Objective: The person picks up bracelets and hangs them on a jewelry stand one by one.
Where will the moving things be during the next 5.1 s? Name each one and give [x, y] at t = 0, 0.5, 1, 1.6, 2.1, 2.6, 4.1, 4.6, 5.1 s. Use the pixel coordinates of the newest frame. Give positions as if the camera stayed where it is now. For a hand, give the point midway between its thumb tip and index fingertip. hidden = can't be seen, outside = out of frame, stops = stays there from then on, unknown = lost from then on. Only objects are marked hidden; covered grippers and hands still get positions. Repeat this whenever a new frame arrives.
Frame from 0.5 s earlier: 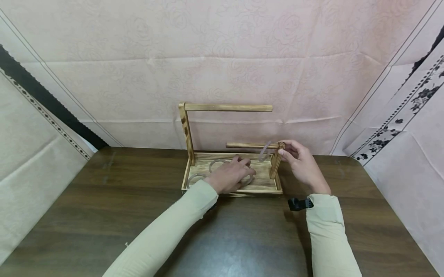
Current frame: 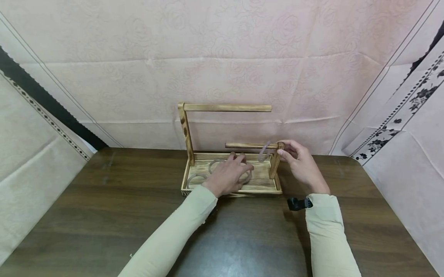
translucent pale pink bangle: [243, 176] [242, 174] [241, 173] [238, 171] [235, 168] [231, 166] [218, 158] [218, 155] [217, 154]
left hand: [249, 175] [245, 173] [243, 172] [244, 171] [241, 170] [238, 169] [221, 161] [221, 158] [219, 155]

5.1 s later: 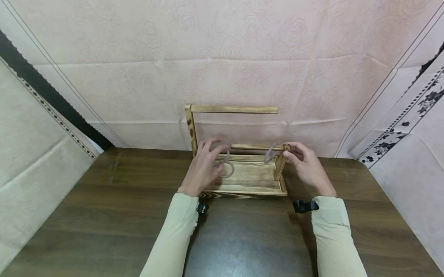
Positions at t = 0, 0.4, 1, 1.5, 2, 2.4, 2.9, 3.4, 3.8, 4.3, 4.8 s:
translucent pale pink bangle: [223, 155] [223, 153] [224, 152] [227, 152] [231, 152] [232, 152] [235, 153] [239, 153] [242, 153] [247, 154] [253, 155]
left hand: [225, 156] [225, 154] [226, 153] [229, 153] [233, 153] [235, 154] [237, 154] [239, 155] [244, 155] [248, 156] [254, 157]

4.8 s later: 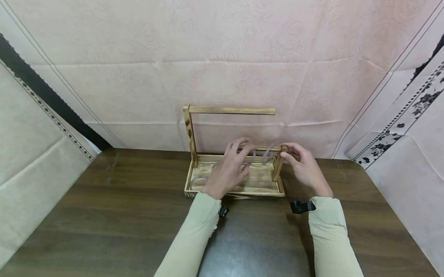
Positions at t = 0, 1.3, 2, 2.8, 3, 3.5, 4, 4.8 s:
left hand: [251, 157] [251, 158] [250, 156] [222, 136] [216, 134] [199, 129] [186, 127] [194, 140]

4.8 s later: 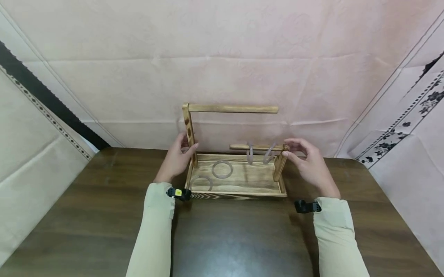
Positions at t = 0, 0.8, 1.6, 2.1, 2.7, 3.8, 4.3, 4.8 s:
right hand: [282, 147] [276, 147] [250, 158] [238, 169] [231, 177] [216, 180] [213, 180] [210, 177]

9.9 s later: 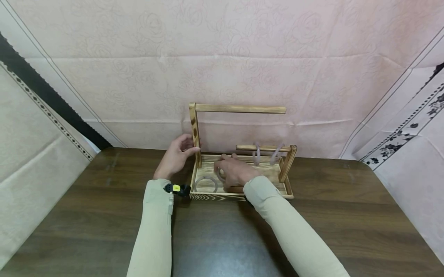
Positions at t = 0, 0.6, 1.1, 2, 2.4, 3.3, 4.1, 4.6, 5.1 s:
translucent pale pink bangle: [223, 173] [221, 173] [219, 173] [216, 171] [215, 170] [213, 166] [219, 156] [224, 148] [234, 142]
right hand: [220, 183] [216, 181] [212, 176] [211, 174] [209, 173] [206, 168] [211, 158] [216, 150] [226, 144]

